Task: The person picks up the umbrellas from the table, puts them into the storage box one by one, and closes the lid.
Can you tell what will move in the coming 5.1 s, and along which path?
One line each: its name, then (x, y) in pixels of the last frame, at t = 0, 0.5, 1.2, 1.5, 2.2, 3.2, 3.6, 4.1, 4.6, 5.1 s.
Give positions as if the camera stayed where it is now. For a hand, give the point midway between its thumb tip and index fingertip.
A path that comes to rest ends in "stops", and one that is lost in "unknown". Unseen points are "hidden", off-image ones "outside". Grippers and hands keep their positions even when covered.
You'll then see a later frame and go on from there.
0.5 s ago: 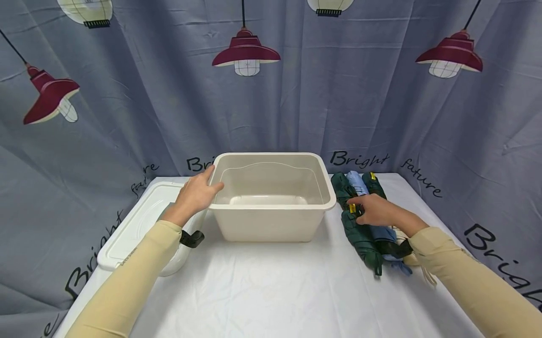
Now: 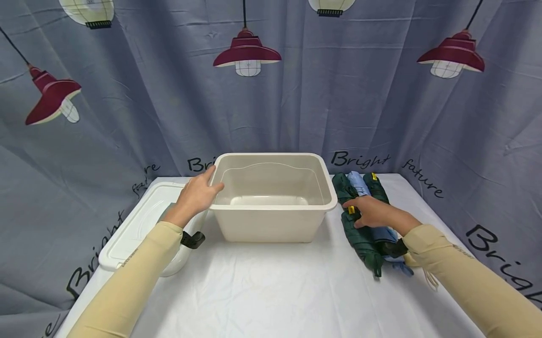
dark green folded umbrella with yellow tag: (362, 238) (356, 241) (355, 242) (355, 241) (355, 241) (358, 228) (359, 213) (360, 192) (351, 170) (333, 158)
right hand: (354, 217) (346, 220) (344, 219) (343, 218) (345, 221) (346, 206) (349, 190) (352, 170) (345, 148) (328, 136)

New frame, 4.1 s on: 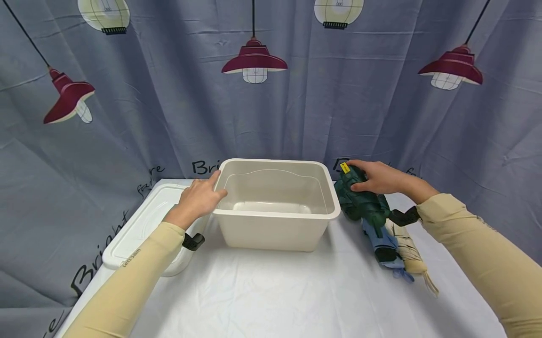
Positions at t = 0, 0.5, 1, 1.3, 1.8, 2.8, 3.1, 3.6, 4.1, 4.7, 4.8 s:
dark green folded umbrella with yellow tag: (362, 196) (354, 175) (337, 163) (323, 161) (302, 168) (277, 191) (272, 195) (269, 202) (268, 205) stops
right hand: (355, 175) (348, 153) (332, 142) (319, 140) (297, 148) (270, 176) (266, 186) (264, 196) (267, 204) stops

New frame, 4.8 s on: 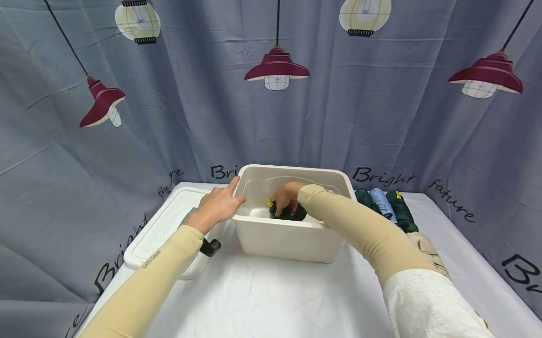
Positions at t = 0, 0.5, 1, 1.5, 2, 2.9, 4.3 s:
dark green folded umbrella with yellow tag: (284, 213) (282, 213) (277, 213) (268, 213) (257, 212) stops
right hand: (283, 214) (280, 211) (283, 217) (273, 212) (263, 216) (263, 222) (265, 211)

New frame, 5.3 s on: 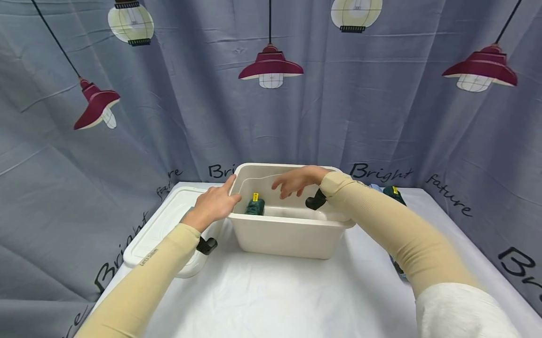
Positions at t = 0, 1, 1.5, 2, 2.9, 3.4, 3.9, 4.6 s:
light blue folded umbrella with black trim: (398, 267) (398, 267) (398, 267) (398, 267) (398, 267) (398, 267) (398, 267) (405, 249)
right hand: (283, 193) (321, 186) (342, 183) (362, 184) (384, 204) (391, 212) (395, 224) (394, 229)

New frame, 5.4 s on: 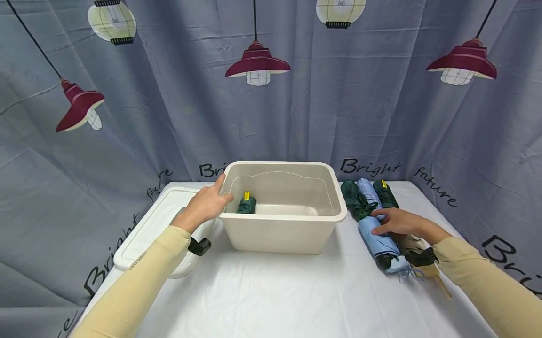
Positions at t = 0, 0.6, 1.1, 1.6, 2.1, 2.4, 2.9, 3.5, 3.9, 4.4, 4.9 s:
light blue folded umbrella with black trim: (380, 244) (380, 244) (377, 239) (374, 226) (372, 209) (370, 199) (358, 184) (334, 175) (318, 175) (302, 179) (289, 187)
right hand: (379, 225) (379, 225) (376, 222) (374, 207) (374, 189) (372, 179) (359, 163) (337, 154) (321, 154) (305, 161) (290, 172)

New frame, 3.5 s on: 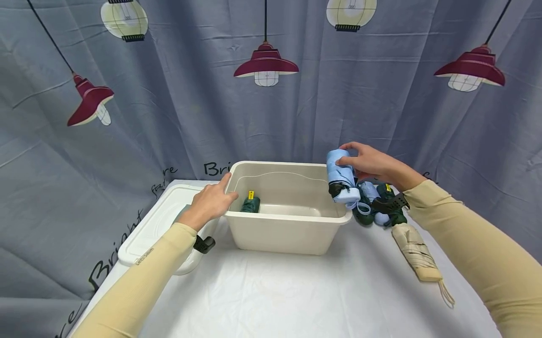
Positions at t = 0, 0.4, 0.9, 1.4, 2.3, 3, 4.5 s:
light blue folded umbrella with black trim: (341, 177) (326, 176) (310, 180) (296, 188) (281, 202) (276, 207) (280, 208)
right hand: (344, 156) (328, 156) (311, 162) (296, 172) (280, 196) (278, 208) (285, 207)

